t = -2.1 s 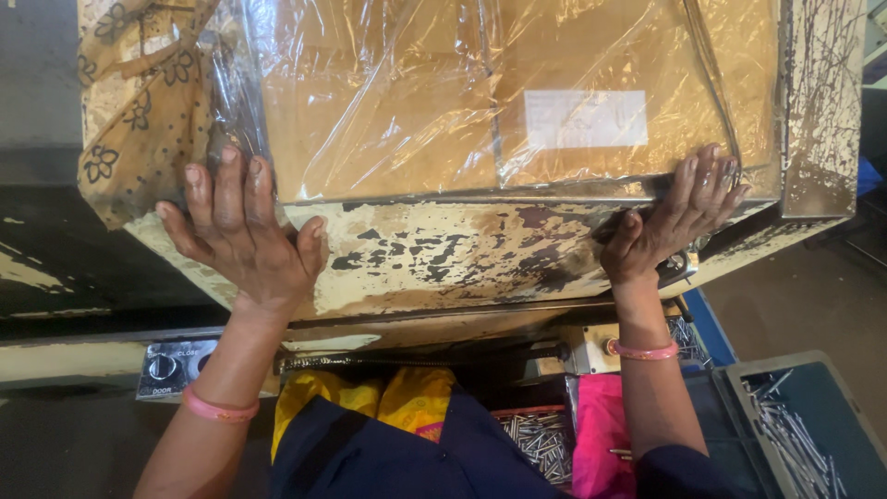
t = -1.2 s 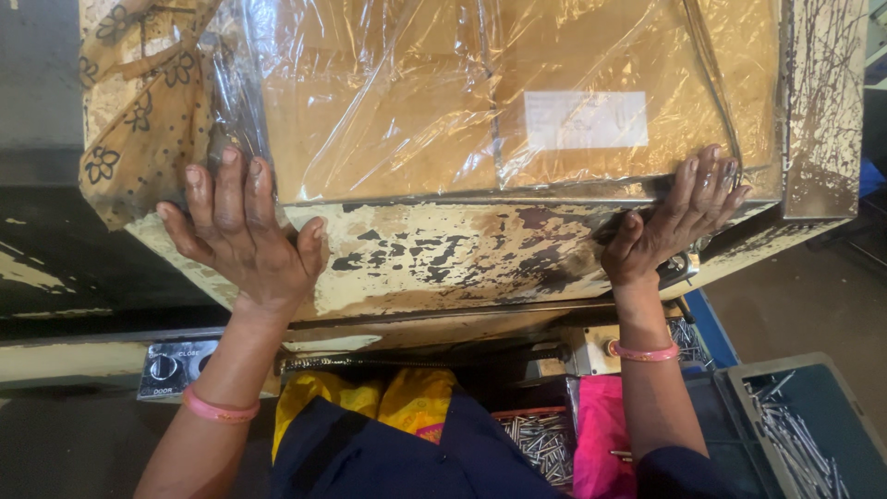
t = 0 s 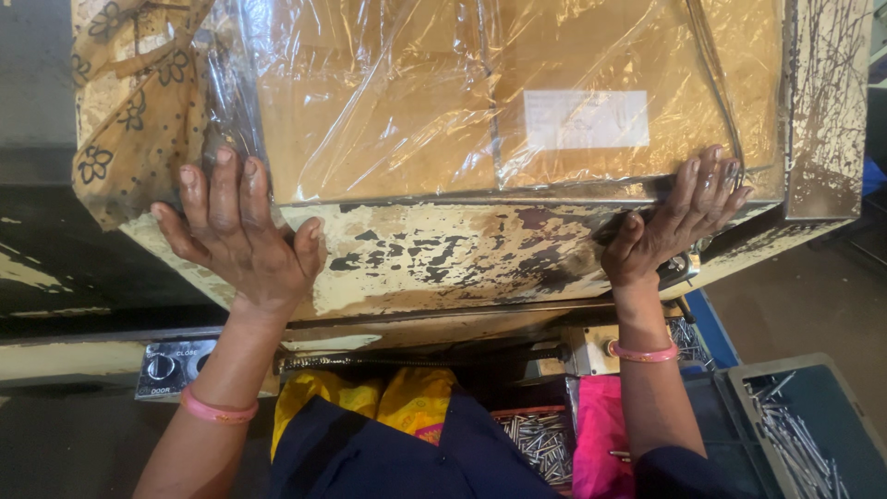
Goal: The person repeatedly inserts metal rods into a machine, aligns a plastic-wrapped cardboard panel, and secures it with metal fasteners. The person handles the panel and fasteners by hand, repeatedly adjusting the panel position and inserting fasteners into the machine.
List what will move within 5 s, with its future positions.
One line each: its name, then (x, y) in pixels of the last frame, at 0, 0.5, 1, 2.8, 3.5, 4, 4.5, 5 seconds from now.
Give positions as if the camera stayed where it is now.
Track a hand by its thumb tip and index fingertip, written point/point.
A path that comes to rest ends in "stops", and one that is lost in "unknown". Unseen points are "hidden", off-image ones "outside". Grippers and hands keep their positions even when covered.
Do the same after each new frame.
sliding machine door with plastic-wrapped cardboard panel: (464, 159) (464, 159) (464, 159) (464, 159) (436, 265) (426, 302) (293, 311) (98, 249)
slim steel rod: hidden hidden hidden hidden (632, 445) (633, 377) (621, 320) (470, 206)
left hand: (313, 224)/(262, 162) (312, 224)/(260, 160) (302, 215)/(246, 160) (537, 332)/(542, 298) unknown
right hand: (639, 218)/(682, 159) (639, 215)/(685, 154) (636, 213)/(686, 155) (602, 362)/(605, 360) (643, 448)/(634, 437) (643, 385)/(634, 374) (610, 323)/(613, 316) (464, 201)/(455, 204)

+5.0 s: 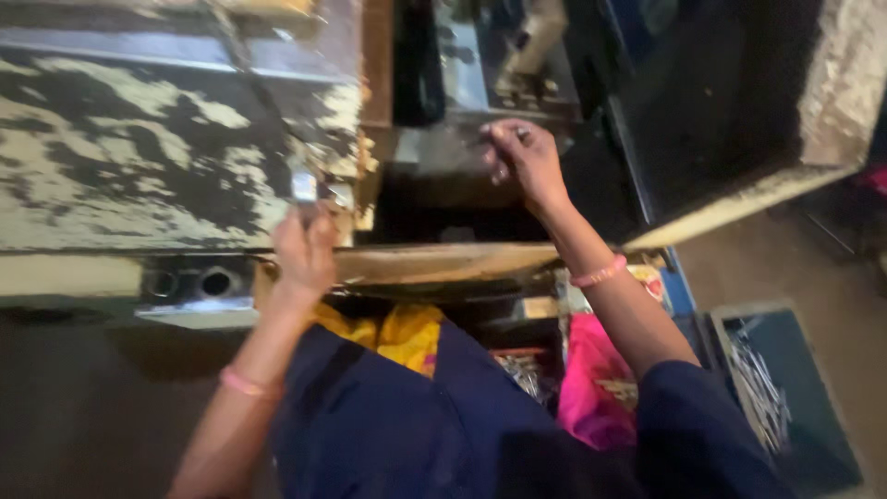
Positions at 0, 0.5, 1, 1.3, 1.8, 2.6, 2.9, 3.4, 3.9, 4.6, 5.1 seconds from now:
sliding machine door with plastic-wrapped cardboard panel: (180, 132) (124, 100) (103, 78) (114, 84) (129, 85) (146, 83) (144, 91) (144, 102) (154, 96) stops
slim steel rod: (502, 133) outside (424, 7) (422, 22) (421, 6) (434, 30) (421, 21) hidden hidden hidden hidden
left hand: (321, 217)/(324, 218) (317, 239)/(322, 232) (312, 243)/(320, 238) (304, 246)/(315, 242) (308, 247)/(319, 247) (306, 242)/(315, 236) (308, 248)/(321, 251) (312, 251)/(319, 253) (313, 251)/(323, 253) (309, 245)/(321, 249) (311, 246)/(322, 245)
right hand: (497, 127)/(486, 132) outside outside outside outside outside outside outside outside outside outside

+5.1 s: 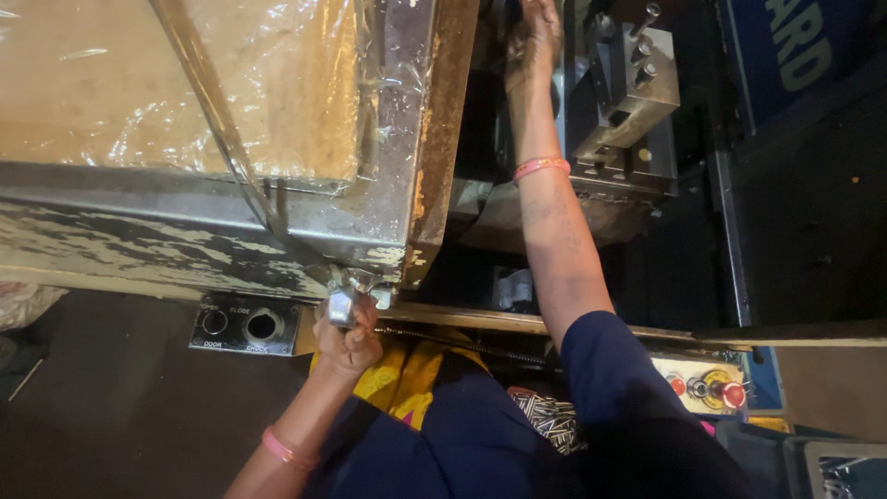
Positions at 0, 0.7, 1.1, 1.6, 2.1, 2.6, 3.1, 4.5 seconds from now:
sliding machine door with plastic-wrapped cardboard panel: (211, 164) (210, 162) (201, 164) (190, 184) (272, 329) stops
slim steel rod: hidden (511, 51) (518, 43) (500, 111) (531, 262) (526, 284) (513, 274) (510, 283)
slim steel rod: hidden hidden (564, 13) (522, 91) (543, 230) (541, 275) (537, 278) (518, 283)
left hand: (351, 325)/(365, 313) (356, 319)/(361, 315) (348, 324)/(358, 317) (353, 318)/(363, 303) (508, 333)/(495, 297) (521, 294)/(507, 257) (513, 298)/(510, 289) (510, 292)/(513, 278)
right hand: outside (540, 2)/outside outside (511, 91)/(506, 62) (564, 213)/(531, 197) (541, 267)/(513, 256) (590, 232)/(524, 227) (523, 285)/(504, 264)

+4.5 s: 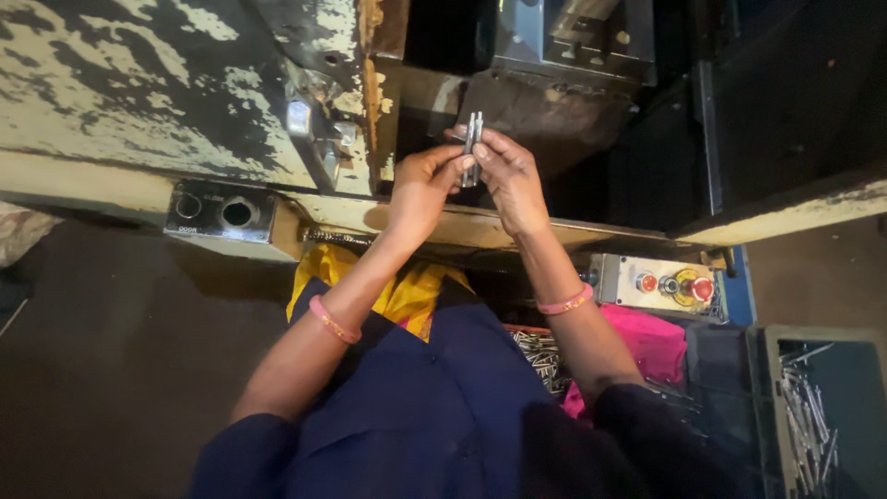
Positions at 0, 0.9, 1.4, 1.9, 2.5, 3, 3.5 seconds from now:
sliding machine door with plastic-wrapped cardboard panel: (191, 90) (191, 90) (191, 90) (191, 90) (191, 90) (191, 90) outside
slim steel rod: (468, 150) (480, 162) (470, 166) (476, 168) (485, 160) (520, 13) hidden
slim steel rod: (477, 150) (489, 164) hidden hidden hidden hidden hidden
left hand: (469, 160)/(473, 150) (477, 173)/(482, 163) (471, 172)/(483, 169) (474, 177)/(484, 168) (464, 178)/(466, 154) (368, 167)/(357, 150) (304, 147)/(256, 123)
right hand: (480, 146)/(461, 128) (487, 164)/(474, 148) (752, 211)/(764, 200) unknown

